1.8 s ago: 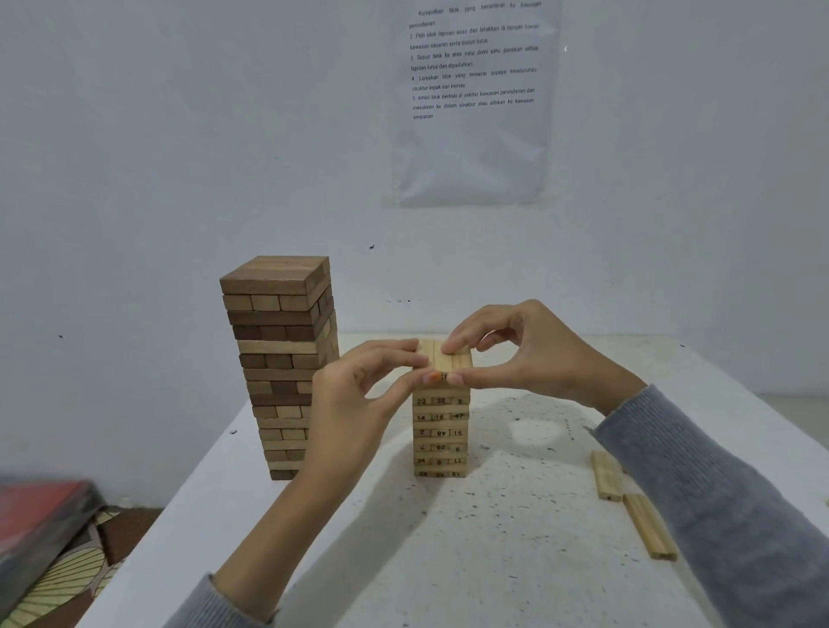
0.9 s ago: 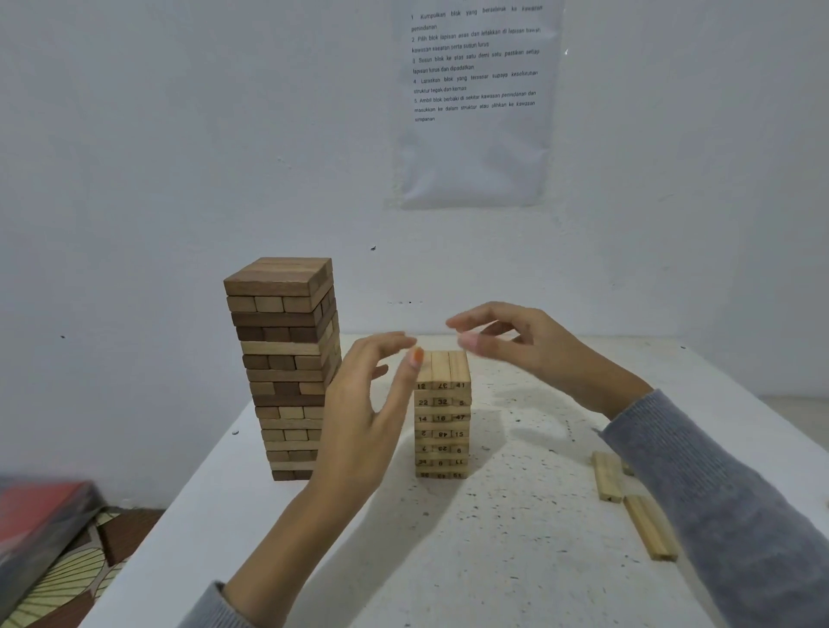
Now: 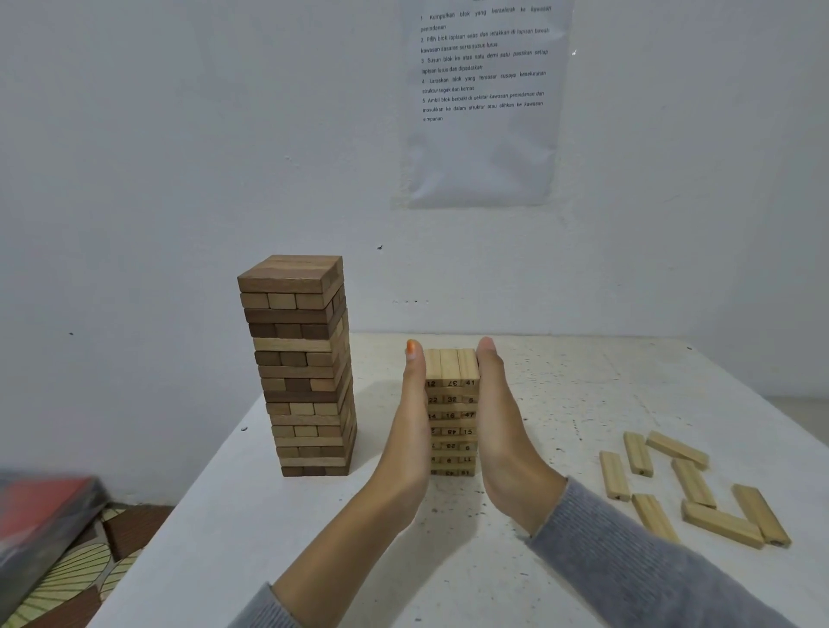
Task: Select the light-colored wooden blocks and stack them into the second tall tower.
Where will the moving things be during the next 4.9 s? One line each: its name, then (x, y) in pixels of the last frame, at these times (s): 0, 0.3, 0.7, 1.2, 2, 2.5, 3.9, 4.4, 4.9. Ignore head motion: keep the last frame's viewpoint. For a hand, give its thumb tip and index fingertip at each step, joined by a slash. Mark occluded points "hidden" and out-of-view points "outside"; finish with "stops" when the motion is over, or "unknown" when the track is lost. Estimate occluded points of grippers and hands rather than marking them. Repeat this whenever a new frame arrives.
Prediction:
light wooden block: (614, 475) (614, 475) (614, 475) (614, 475) (612, 463) (746, 447) (578, 496) (508, 530) (518, 540)
light wooden block: (721, 523) (721, 523) (721, 523) (725, 523) (729, 522) hidden (664, 514) (576, 495) (579, 527)
light wooden block: outside outside outside outside outside outside (624, 503) (549, 538) (547, 537)
left hand: (435, 343)/(474, 362) (436, 345)/(473, 363) (416, 329)/(406, 300) (561, 387)/(589, 359) (628, 460)/(603, 426) (745, 437)/(753, 446) (583, 476)/(588, 460) (507, 515)/(515, 491) (504, 521)/(522, 504)
right hand: (483, 329)/(449, 345) (480, 341)/(426, 361) (501, 321)/(494, 313) (645, 391)/(617, 372) (697, 515)/(693, 488) outside (607, 479)/(603, 467) (528, 498)/(530, 477) (563, 499)/(562, 480)

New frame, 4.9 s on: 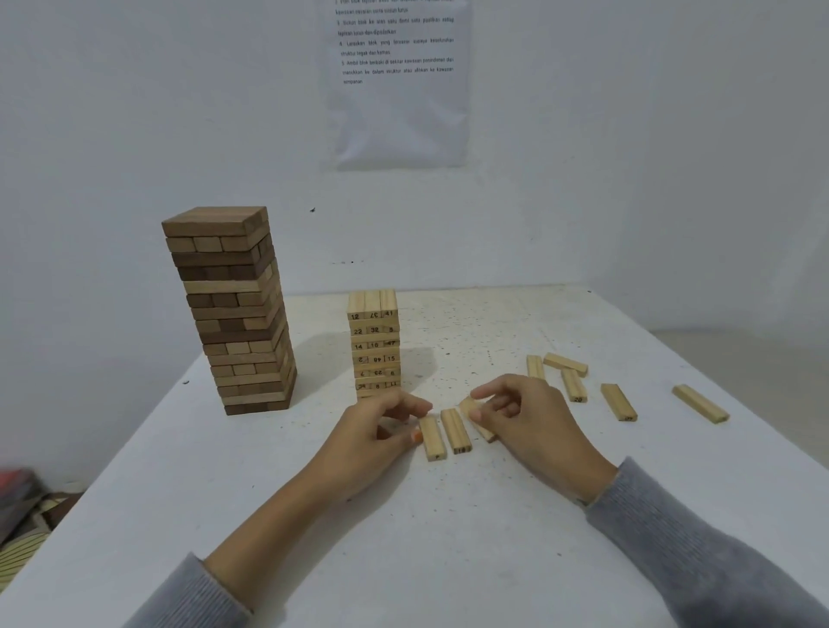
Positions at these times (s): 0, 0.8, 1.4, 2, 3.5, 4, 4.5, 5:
light wooden block: (433, 438) (456, 447) (455, 445) (456, 446) (455, 444) (454, 408) (410, 299) (374, 279)
light wooden block: (478, 420) (452, 419) (451, 417) (452, 416) (446, 416) (447, 380) (402, 271) (374, 261)
light wooden block: (455, 431) (451, 432) (454, 430) (453, 429) (448, 428) (450, 392) (407, 285) (374, 269)
left hand: (421, 425)/(435, 409) (448, 451)/(428, 394) (441, 454)/(430, 395) (440, 472)/(414, 459) (449, 458)/(430, 394) (433, 411)/(429, 352) (381, 307)/(386, 260) (352, 283)/(355, 255)
right hand: (469, 404)/(469, 390) (465, 447)/(479, 382) (485, 445)/(475, 385) unknown

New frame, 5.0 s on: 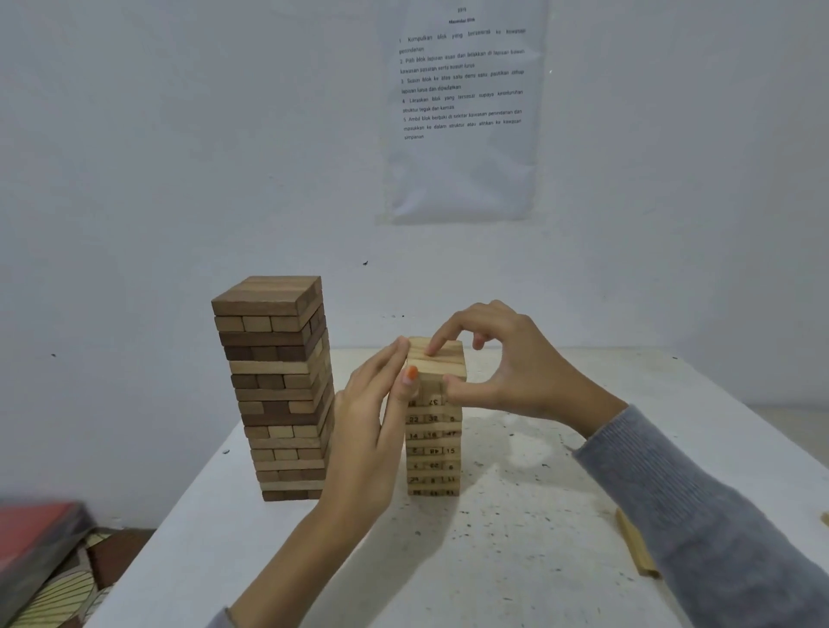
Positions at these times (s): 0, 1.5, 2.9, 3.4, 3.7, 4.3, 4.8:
light wooden block: (438, 370) (430, 386) stops
light wooden block: (437, 344) (428, 363) stops
light wooden block: (438, 356) (429, 373) stops
light wooden block: (636, 543) (636, 543) (636, 543) (636, 543) (636, 543) (644, 517) (671, 513)
light wooden block: (747, 532) (747, 532) (747, 532) (747, 532) (751, 526) (757, 514) outside
light wooden block: (825, 518) (825, 518) (825, 518) (825, 518) (825, 518) (825, 518) (793, 503)
left hand: (410, 368)/(413, 332) (381, 355)/(380, 335) (402, 360)/(421, 336) (500, 406)/(507, 357) (619, 455)/(631, 420) (661, 522)/(640, 465) (720, 490)/(748, 493)
right hand: (440, 387)/(429, 357) (486, 357)/(475, 340) (458, 354)/(404, 366) (538, 389)/(514, 367) (668, 467)/(641, 442) (738, 506)/(714, 474) outside

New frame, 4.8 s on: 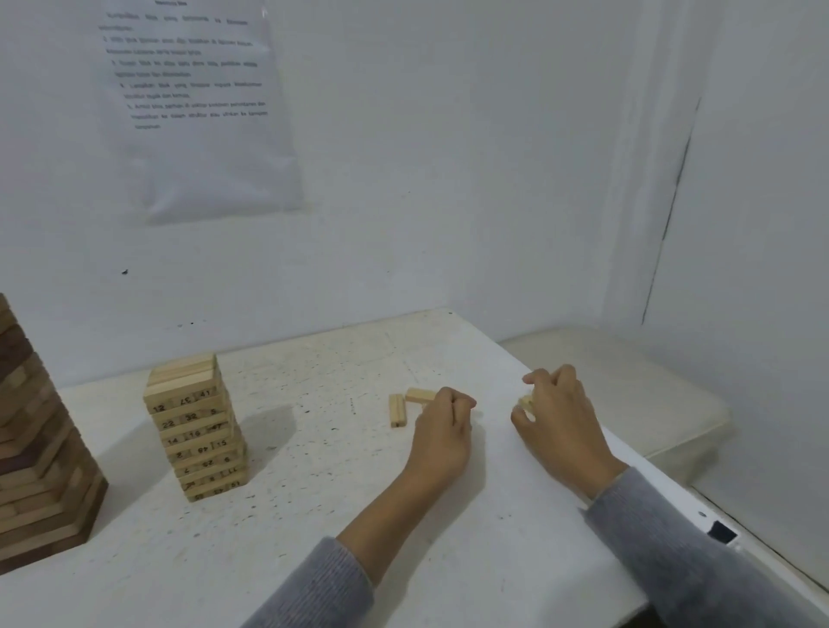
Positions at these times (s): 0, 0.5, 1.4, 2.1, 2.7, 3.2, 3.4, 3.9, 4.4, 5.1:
light wooden block: (414, 434) (428, 422) (272, 519) (272, 518) (267, 520) (273, 519) (272, 519) (273, 517) (223, 438) (156, 352)
light wooden block: (528, 407) hidden hidden (314, 508) (307, 510) (311, 506) (309, 507) (312, 505) (268, 426) (196, 343)
light wooden block: (513, 401) (478, 395) (294, 509) (295, 510) (288, 513) (293, 513) (292, 514) (293, 513) (245, 433) (174, 348)
left hand: (449, 404)/(470, 401) (424, 392)/(436, 385) (270, 486)/(284, 467) (285, 544)/(284, 464) (283, 551)/(283, 461) (286, 548)/(280, 457) (286, 550)/(277, 457) (289, 546)/(278, 458) (233, 470)/(223, 403) (159, 368)/(161, 350)
right hand: (522, 400)/(526, 378) (466, 392)/(474, 373) (293, 467)/(281, 466) (295, 490)/(299, 470) (301, 537)/(282, 463) (297, 543)/(283, 459) (298, 544)/(283, 462) (299, 546)/(283, 461) (253, 470)/(249, 399) (181, 367)/(171, 331)

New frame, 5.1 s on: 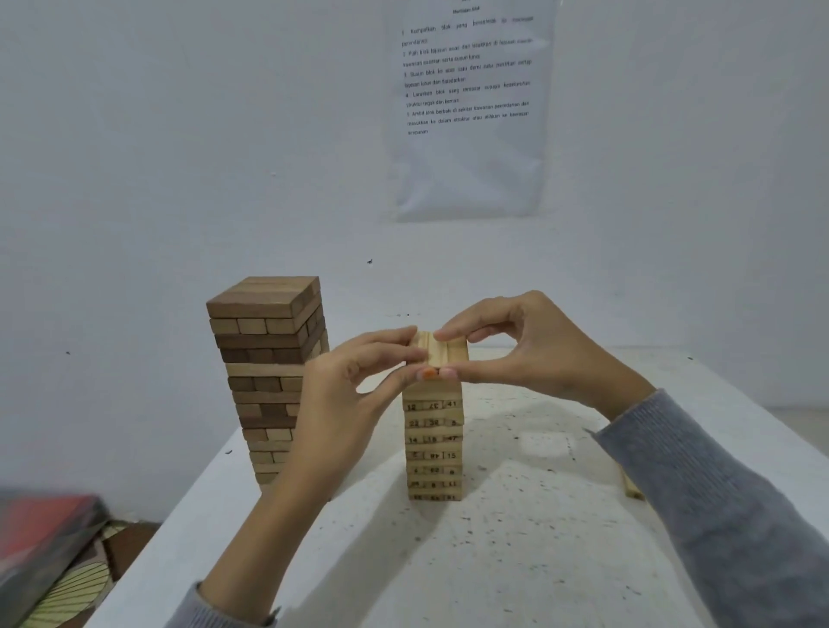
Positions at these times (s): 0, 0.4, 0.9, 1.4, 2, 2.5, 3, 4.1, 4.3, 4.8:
light wooden block: (420, 352) (414, 368) stops
light wooden block: (457, 352) (450, 368) stops
light wooden block: (438, 352) (430, 369) stops
left hand: (426, 371)/(428, 353) (420, 387)/(421, 371) (414, 359)/(423, 350) (374, 344)/(381, 316) (382, 345)/(404, 321) (396, 387)/(462, 405) (397, 382)/(465, 393) (397, 371)/(417, 336) (423, 374)/(395, 335) (420, 386)/(400, 337)
right hand: (442, 374)/(434, 334) (432, 387)/(428, 359) (442, 348)/(430, 345) (477, 352)/(482, 325) (478, 360)/(474, 344) (469, 406)/(422, 425) (464, 407)/(419, 406) (472, 387)/(463, 349) (473, 385)/(458, 352) (470, 392)/(465, 350)

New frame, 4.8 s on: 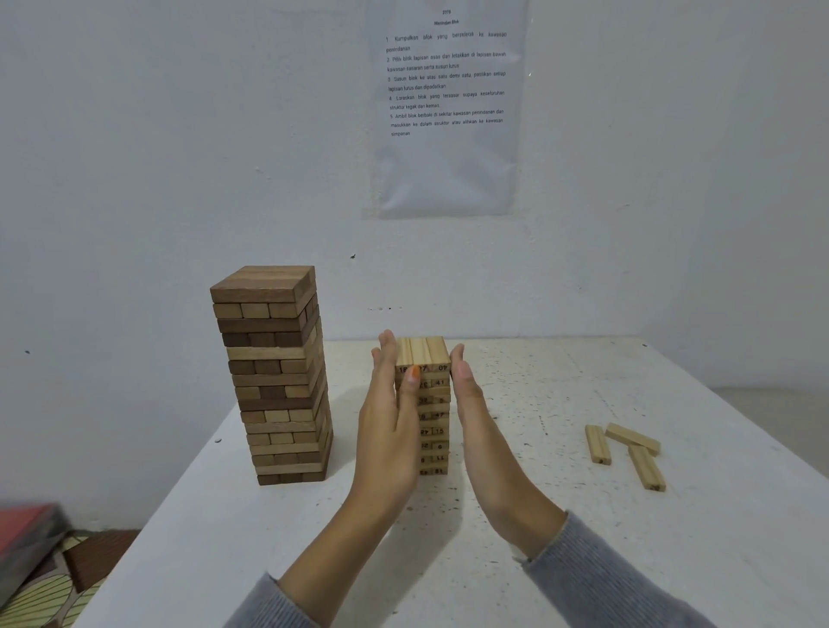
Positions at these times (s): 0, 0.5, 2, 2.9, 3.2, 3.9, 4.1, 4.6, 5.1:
light wooden block: (597, 444) (597, 444) (607, 427) (525, 503) (526, 521) (536, 523) (548, 530) stops
light wooden block: (632, 438) (632, 438) hidden hidden hidden (563, 505) (546, 498) stops
light wooden block: (646, 467) (646, 467) (656, 454) (553, 500) (556, 521) (553, 518) stops
left hand: (413, 366)/(393, 321) (444, 365)/(433, 311) (610, 402)/(613, 399) (529, 493)/(530, 465) (527, 500)/(519, 478) (538, 520)/(531, 471) (554, 524)/(523, 471) unknown
right hand: (462, 364)/(453, 333) (483, 358)/(484, 318) (643, 460)/(626, 425) (542, 496)/(562, 495) (549, 479)/(553, 480) (548, 542)/(538, 489) (566, 537)/(544, 465) unknown

